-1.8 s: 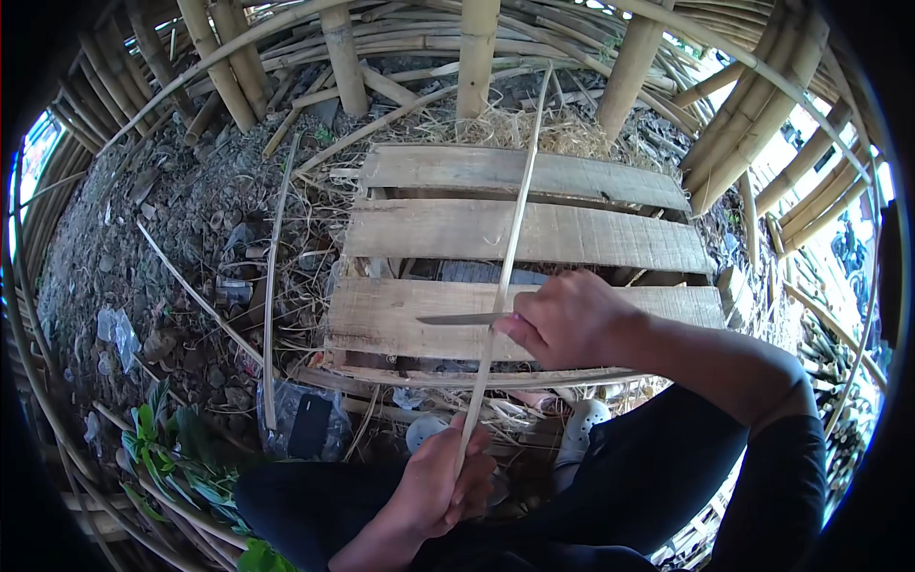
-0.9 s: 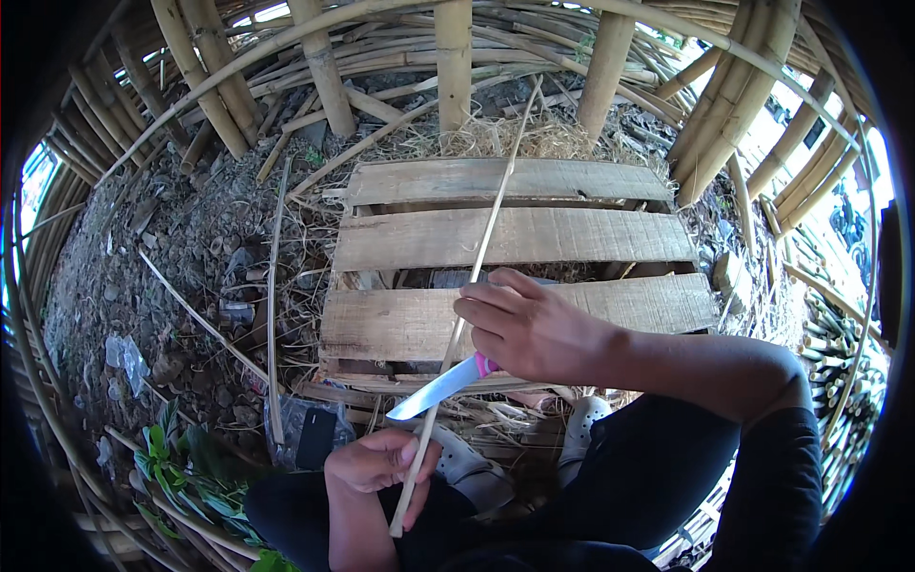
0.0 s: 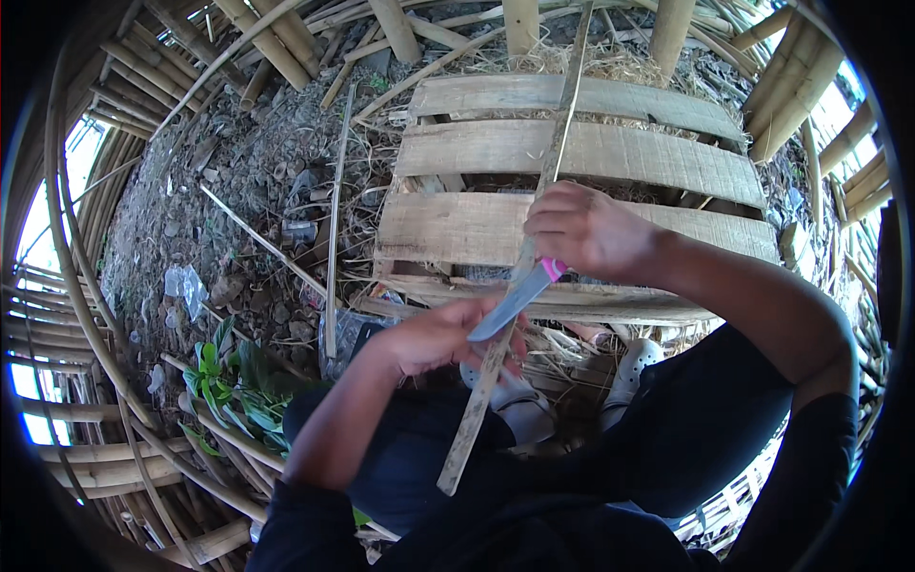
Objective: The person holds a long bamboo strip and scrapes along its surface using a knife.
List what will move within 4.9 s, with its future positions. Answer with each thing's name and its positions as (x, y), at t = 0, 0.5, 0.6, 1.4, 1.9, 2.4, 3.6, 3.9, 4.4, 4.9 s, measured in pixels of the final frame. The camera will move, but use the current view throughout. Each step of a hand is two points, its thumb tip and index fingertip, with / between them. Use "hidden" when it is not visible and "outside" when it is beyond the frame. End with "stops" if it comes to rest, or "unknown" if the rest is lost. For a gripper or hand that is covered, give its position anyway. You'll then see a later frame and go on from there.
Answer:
long bamboo strip: (529, 246) (510, 258) (508, 259) (518, 244) (526, 242) (529, 232) (533, 233) stops
pink-handled knife: (528, 289) (516, 284) (512, 293) (525, 275) (507, 254) (510, 287) (515, 268) (515, 260) (520, 238) (527, 235)
left hand: (510, 323)/(519, 332) (470, 376)/(482, 374) (482, 359)/(487, 360) (452, 412)/(487, 385) (466, 315)/(473, 347) (472, 323)/(483, 356) (472, 322)/(479, 360) (471, 319)/(477, 355) (474, 321)/(481, 358) (477, 329)/(475, 357)
right hand: (559, 261)/(555, 250) (546, 253)/(547, 247) (543, 263)/(542, 257) (547, 248)/(538, 239) (537, 265)/(554, 250) (525, 286)/(565, 287) (523, 273)/(569, 272) (520, 269)/(565, 263) (523, 258)/(569, 255) (537, 239)/(584, 256)

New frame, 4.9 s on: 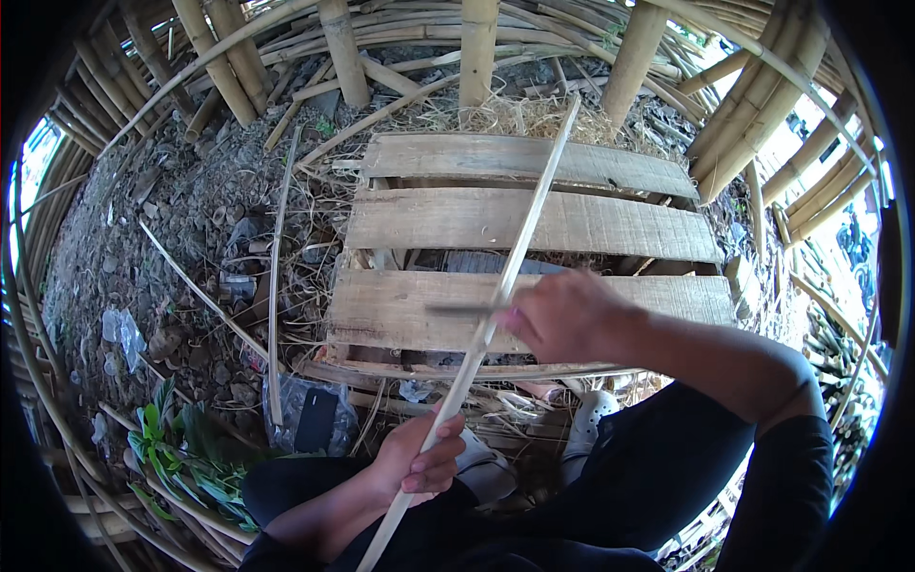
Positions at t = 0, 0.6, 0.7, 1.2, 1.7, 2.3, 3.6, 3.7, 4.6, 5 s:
long bamboo strip: (497, 307) (493, 304) (493, 305) (496, 303) (502, 304) (485, 308) (468, 322) (468, 320) stops
pink-handled knife: (488, 312) (492, 295) (476, 346) (513, 244) (472, 372) (480, 326) (461, 363) (460, 381) (489, 284) (490, 296)
left hand: (439, 406)/(441, 437) (438, 403)/(437, 434) (438, 409)/(440, 441) (440, 403)/(444, 438) (443, 405)/(467, 437) (435, 402)/(450, 433) (443, 420)/(437, 434) stops
right hand: (500, 318)/(544, 328) (501, 316)/(540, 314) (495, 340)/(534, 333) (526, 252)/(559, 256) (512, 340)/(492, 335) (499, 347)/(533, 332) (482, 381)/(518, 363) (485, 374)/(514, 359) (504, 297)/(533, 287) (510, 307)/(538, 306)

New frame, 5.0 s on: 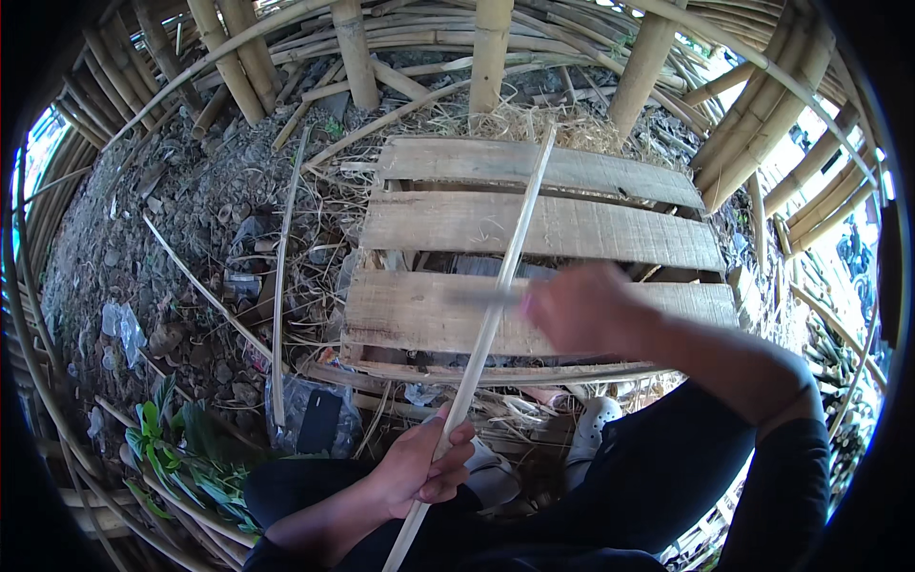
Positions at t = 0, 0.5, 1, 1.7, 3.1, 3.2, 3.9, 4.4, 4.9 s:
pink-handled knife: (506, 300) (485, 377) (489, 338) (477, 389) (482, 342) (472, 405) (516, 276) (485, 371) (537, 237)
left hand: (444, 406)/(455, 442) (454, 419)/(449, 432) (454, 424)/(449, 440) (453, 419)/(448, 432) (451, 411)/(453, 430) stops
right hand: (526, 312)/(552, 311) (502, 375)/(530, 361) (506, 345)/(540, 340) (495, 398)/(531, 382) (492, 385)/(530, 367) (497, 399)/(531, 382) (526, 280)/(553, 285) (508, 374)/(542, 359) (551, 253)/(579, 267)

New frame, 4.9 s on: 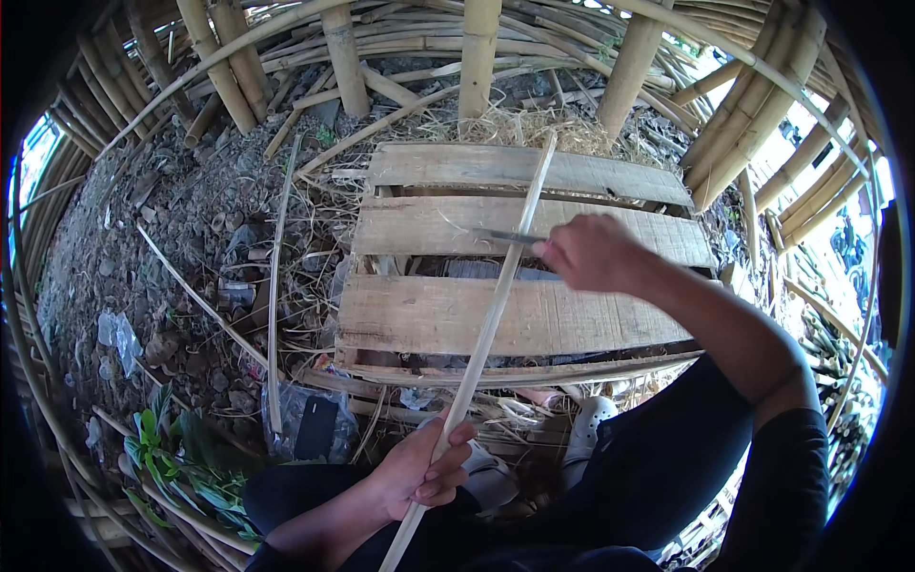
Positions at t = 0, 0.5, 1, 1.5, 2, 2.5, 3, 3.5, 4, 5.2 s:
long bamboo strip: (489, 327) (493, 331) (500, 333) (518, 311) (504, 325) (484, 342) (478, 346) (481, 346) (476, 348) (472, 349)
pink-handled knife: (523, 239) (505, 294) (585, 182) (541, 221) (497, 323) (472, 374) (486, 333) (515, 267) (503, 280) (503, 276)
left hand: (442, 411)/(456, 445) (446, 412)/(457, 447) (448, 414)/(459, 451) (455, 415)/(465, 455) (451, 409)/(461, 449) (447, 416)/(446, 452) (450, 426)/(441, 447) stops
right hand: (537, 255)/(566, 267) (528, 289)/(550, 291) (593, 192)/(613, 212) (527, 244)/(565, 273) (497, 340)/(547, 348) (497, 368)/(526, 355) (499, 346)/(535, 340) (519, 290)/(552, 291) (520, 289)/(554, 288) (518, 279)/(553, 283)

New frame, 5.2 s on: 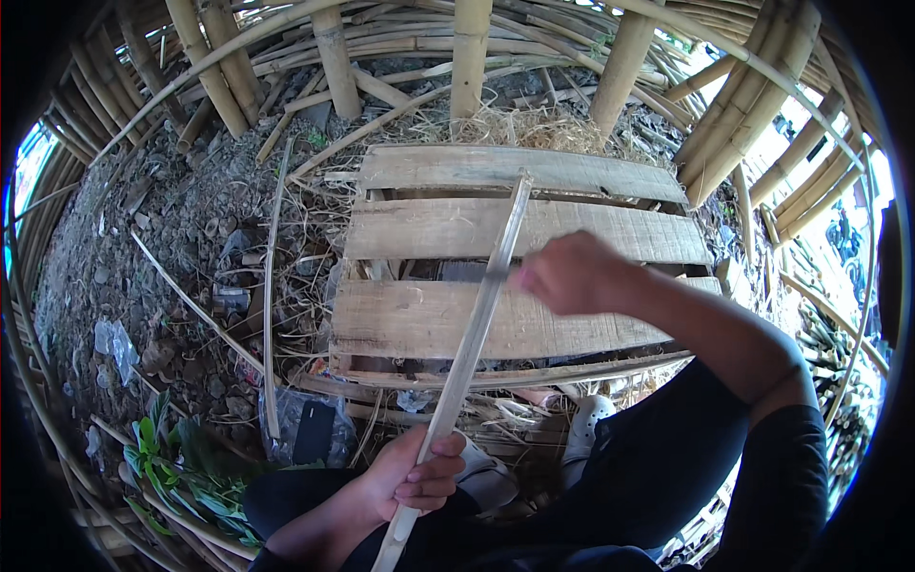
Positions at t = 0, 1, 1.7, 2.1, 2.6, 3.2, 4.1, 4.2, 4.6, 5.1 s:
long bamboo strip: (469, 352) (471, 338) (462, 339) (471, 352) (426, 304) (430, 302) (429, 305) (429, 306) (412, 297) (413, 301)
pink-handled knife: (499, 277) (476, 357) (471, 372) (504, 275) (540, 198) (536, 234) (498, 247) (556, 206) (477, 343) (562, 305)
left hand: (445, 430)/(434, 454) (432, 410)/(450, 443) (430, 413)/(442, 445) (436, 413)/(442, 449) (392, 397)/(408, 438) (395, 395)/(409, 435) unknown
right hand: (514, 281)/(550, 284) (488, 367)/(528, 355) (483, 379)/(517, 365) (505, 294)/(557, 302) (565, 235)/(555, 195) (586, 277)/(558, 225) (556, 271)/(520, 226) (580, 249)/(547, 210) (526, 349)/(480, 322) (585, 353)/(546, 310)

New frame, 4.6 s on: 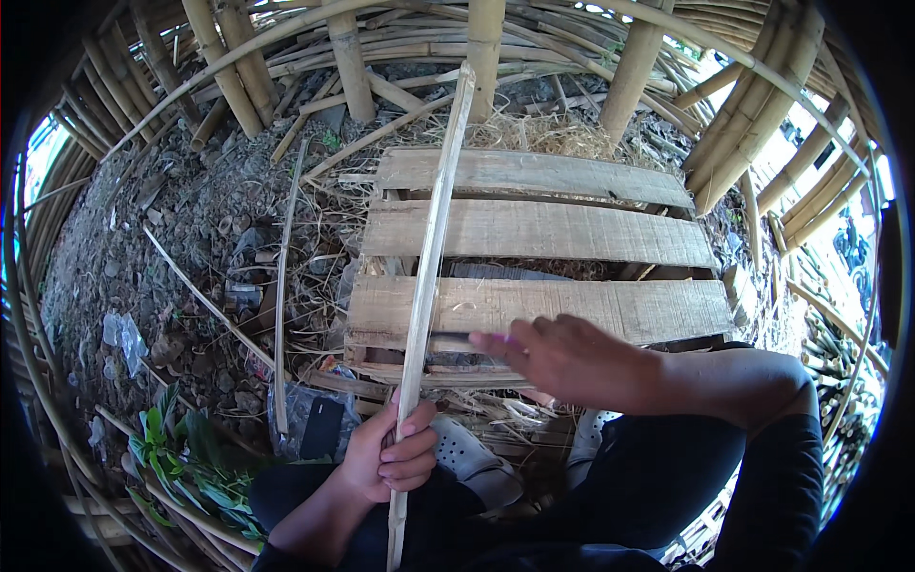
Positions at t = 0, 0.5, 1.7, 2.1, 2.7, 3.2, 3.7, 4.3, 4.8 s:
long bamboo strip: (425, 293) (425, 297) hidden (428, 299) (431, 303) (435, 303) (440, 303) stops
pink-handled knife: (486, 339) (567, 304) (597, 311) (593, 299) (613, 322) (606, 295) (592, 215) (619, 213) (643, 221)
right hand: (532, 346)/(490, 319) (589, 351)/(552, 309) (614, 370)/(593, 326) (627, 343)/(611, 287) (642, 310)/(628, 297) (642, 290)/(634, 277) (621, 238)/(617, 220) (645, 225)/(649, 220) (671, 246)/(675, 243)

